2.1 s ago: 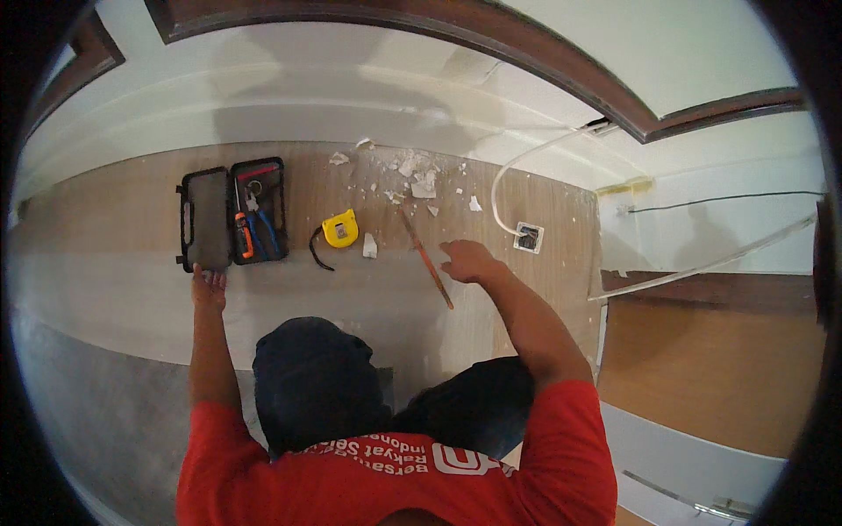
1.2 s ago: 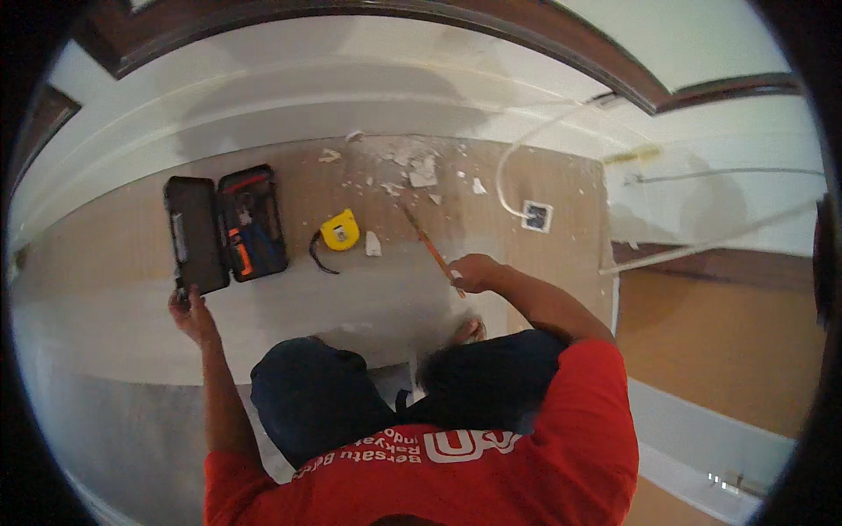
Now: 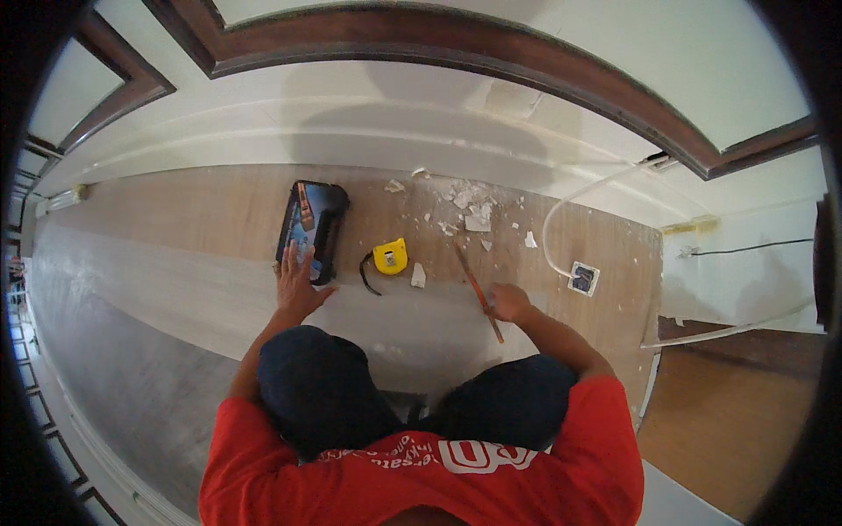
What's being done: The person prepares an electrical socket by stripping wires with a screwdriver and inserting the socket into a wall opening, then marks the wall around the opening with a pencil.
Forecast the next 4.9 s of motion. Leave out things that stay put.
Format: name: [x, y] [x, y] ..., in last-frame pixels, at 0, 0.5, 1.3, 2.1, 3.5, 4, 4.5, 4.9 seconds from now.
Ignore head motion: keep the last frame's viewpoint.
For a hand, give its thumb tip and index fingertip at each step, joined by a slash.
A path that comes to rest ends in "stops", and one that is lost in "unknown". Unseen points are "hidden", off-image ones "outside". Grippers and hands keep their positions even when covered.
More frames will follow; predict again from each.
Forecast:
orange hacksaw blade: [478, 291] [476, 292] [477, 209] [498, 127] [481, 111] [481, 119] [514, 119] [534, 123]
left hand: [326, 285]/[309, 249] [302, 265]/[286, 238] [466, 246]/[453, 202] [421, 167]/[410, 160] [499, 203]/[483, 185] [481, 187]/[470, 172] [494, 185]/[478, 175] [492, 187]/[476, 174]
right hand: [487, 313]/[494, 300] [481, 300]/[483, 292] [474, 203]/[467, 208] [487, 130]/[491, 116] [471, 126]/[475, 105] [477, 125]/[481, 108] [504, 124]/[508, 109] [519, 128]/[525, 112]

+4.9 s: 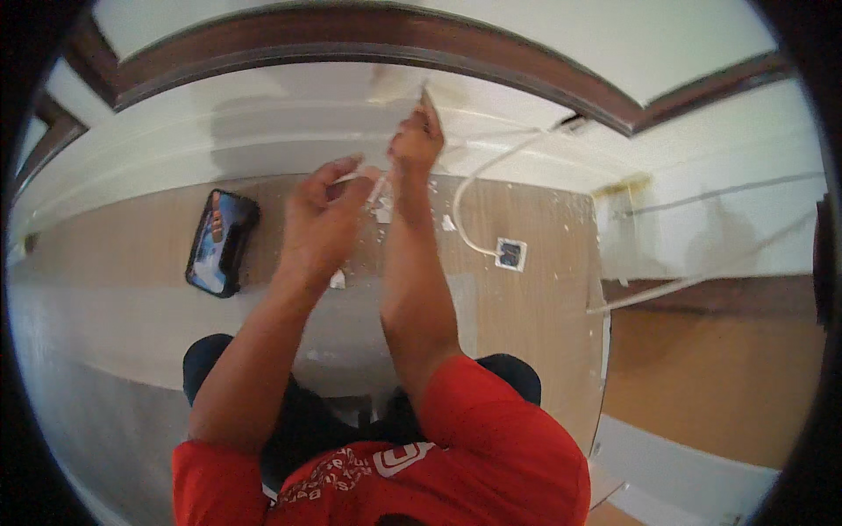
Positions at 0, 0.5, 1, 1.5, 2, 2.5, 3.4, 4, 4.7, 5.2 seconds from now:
orange hacksaw blade: [424, 103] [416, 109] [355, 171] [303, 125] [359, 284] [368, 318] [377, 314] stops
black square socket faceplate: hidden hidden hidden [632, 215] [632, 215] [632, 215] [571, 257] [512, 223] [379, 179] [178, 104]
thin black cable: [724, 193] [724, 193] [724, 193] [724, 193] [724, 193] [713, 207] [753, 287] [720, 234] [795, 263] [795, 263]
left hand: [374, 176]/[364, 165] [340, 150]/[336, 142] [322, 144]/[316, 134] [301, 148]/[328, 151] [379, 294]/[373, 288] [372, 336]/[370, 317] [599, 298]/[608, 230] [566, 265]/[547, 186] [413, 182]/[429, 155] [140, 161]/[159, 117]
right hand: [417, 111]/[423, 93] [412, 117]/[418, 100] [359, 155]/[358, 157] [324, 57]/[324, 63] [572, 211]/[568, 214] [641, 206]/[645, 216] [636, 248]/[628, 238] [633, 238]/[629, 230] [487, 172]/[483, 133] [207, 72]/[215, 66]

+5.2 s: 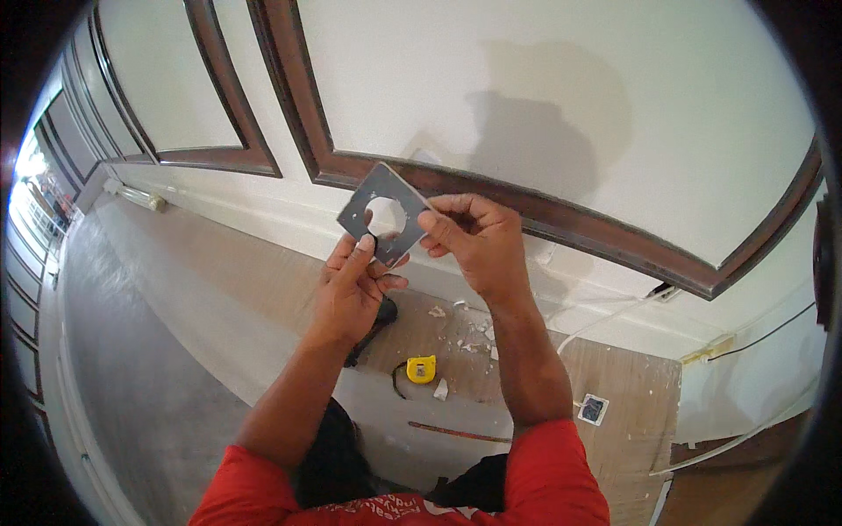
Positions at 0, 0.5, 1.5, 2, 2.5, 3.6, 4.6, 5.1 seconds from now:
black square socket faceplate: [385, 214] [431, 247] [444, 254] [469, 249] [477, 261] [478, 256] [475, 258] [470, 258]
left hand: [363, 242]/[379, 220] [407, 266]/[425, 265] [426, 266]/[407, 228] [423, 260]/[442, 248] [451, 284]/[460, 260] [449, 279]/[458, 255] [448, 282]/[455, 256] [443, 278]/[450, 256]
right hand: [431, 217]/[431, 211] [453, 253]/[449, 231] [494, 279]/[492, 266] [508, 252]/[505, 241] [490, 258]/[502, 243] [477, 263]/[497, 237] [472, 268]/[494, 246] [467, 267]/[490, 249]

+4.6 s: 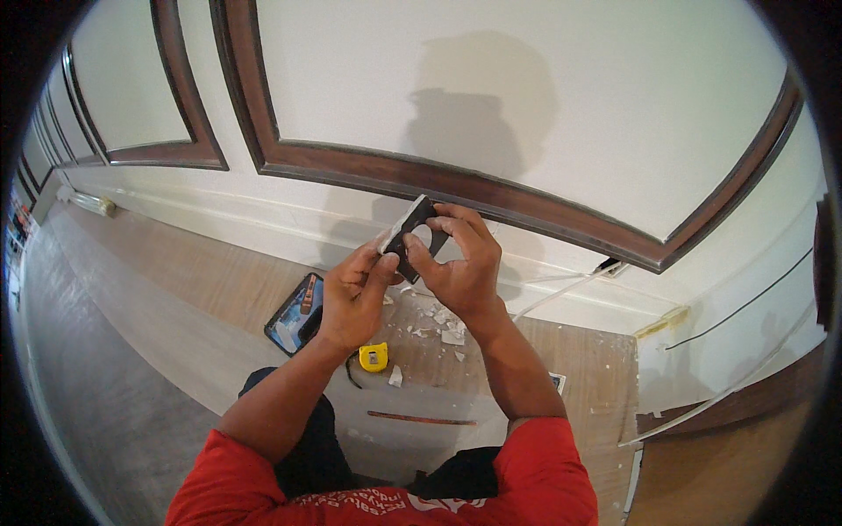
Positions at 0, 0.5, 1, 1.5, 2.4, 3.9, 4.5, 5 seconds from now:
black square socket faceplate: [416, 239] [413, 240] [415, 241] [418, 239] [427, 239] [479, 232] stops
left hand: [390, 259]/[396, 235] [384, 257]/[390, 236] [385, 251]/[393, 233] [381, 249]/[391, 231] [397, 266]/[390, 256] [424, 283]/[423, 275] stops
right hand: [412, 244]/[433, 222] [407, 244]/[429, 225] [436, 225]/[447, 218] [422, 230]/[436, 209] [438, 247]/[453, 236] [487, 237]/[503, 229] stops

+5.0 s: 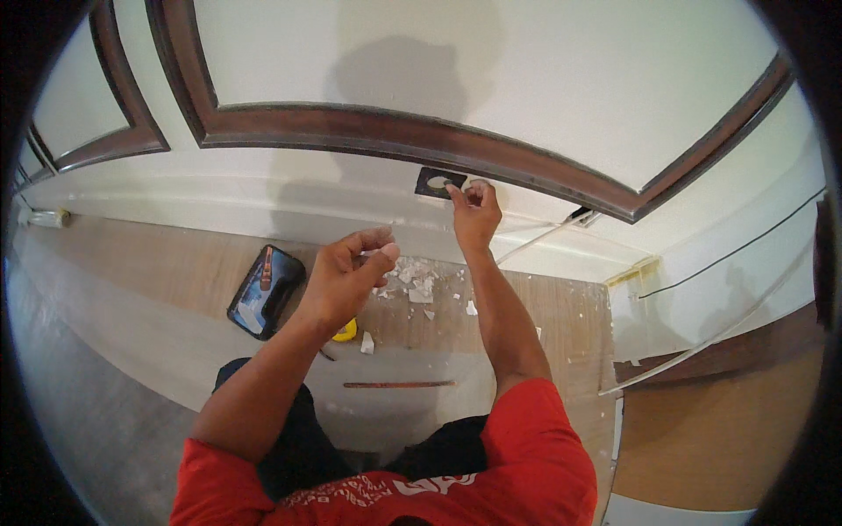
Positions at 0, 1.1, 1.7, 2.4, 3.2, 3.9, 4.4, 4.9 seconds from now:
black square socket faceplate: [441, 184] [428, 180] [336, 212] [309, 201] [319, 208] [397, 279] [501, 328] [500, 311]
white socket with white cable: [535, 337] [535, 337] [535, 337] [535, 337] [535, 337] [490, 312] [440, 258] [434, 208]
left hand: [391, 251]/[389, 242] [369, 244]/[368, 231] [313, 196]/[330, 207] [285, 187]/[290, 188] [284, 201]/[301, 190] [379, 254]/[400, 259] [516, 351]/[486, 273] [515, 339]/[497, 253]
right hand: [452, 189]/[469, 186] [440, 186]/[453, 189] [344, 219]/[363, 208] [364, 217]/[368, 212] [519, 339]/[507, 336] [496, 316]/[488, 319] [458, 272]/[444, 276] [454, 246]/[447, 243]

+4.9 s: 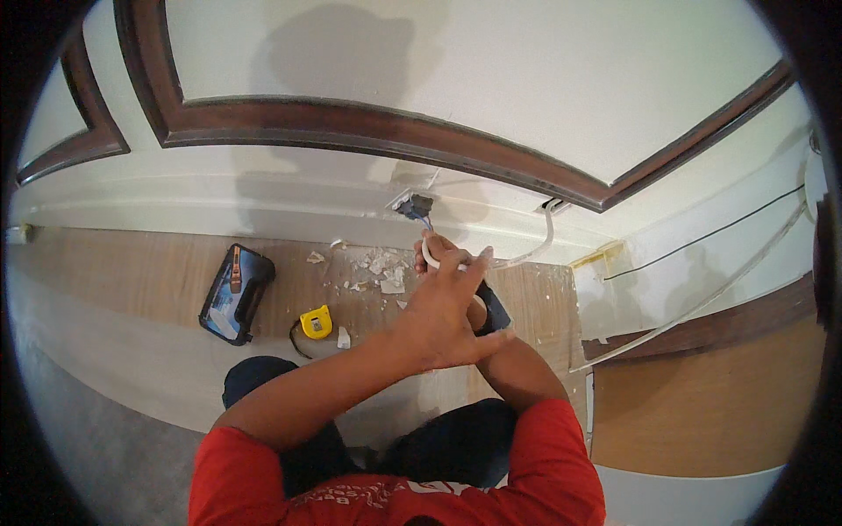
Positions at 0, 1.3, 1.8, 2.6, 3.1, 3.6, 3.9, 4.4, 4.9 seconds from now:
black square socket faceplate: [489, 309] [501, 313] [502, 313] [502, 318] [504, 312] [492, 319] [499, 324] [489, 297] [411, 279]
white socket with white cable: [414, 205] [427, 181] [427, 179] [428, 180] [422, 179] [439, 182] [427, 182] [484, 258] [516, 304]
left hand: [504, 335]/[485, 253] [516, 338]/[497, 250] [512, 339]/[499, 253] [514, 343]/[497, 255] [516, 339]/[494, 249] [501, 342]/[503, 256] [506, 347]/[517, 265] [508, 318]/[495, 231] [442, 292]/[411, 221]
right hand: [431, 240]/[422, 237] [415, 214]/[406, 218] [420, 212]/[406, 217] [420, 205]/[416, 215] [421, 203]/[419, 212] [412, 201]/[409, 213] [400, 218]/[401, 219] [433, 272]/[432, 281] [495, 311]/[492, 318]

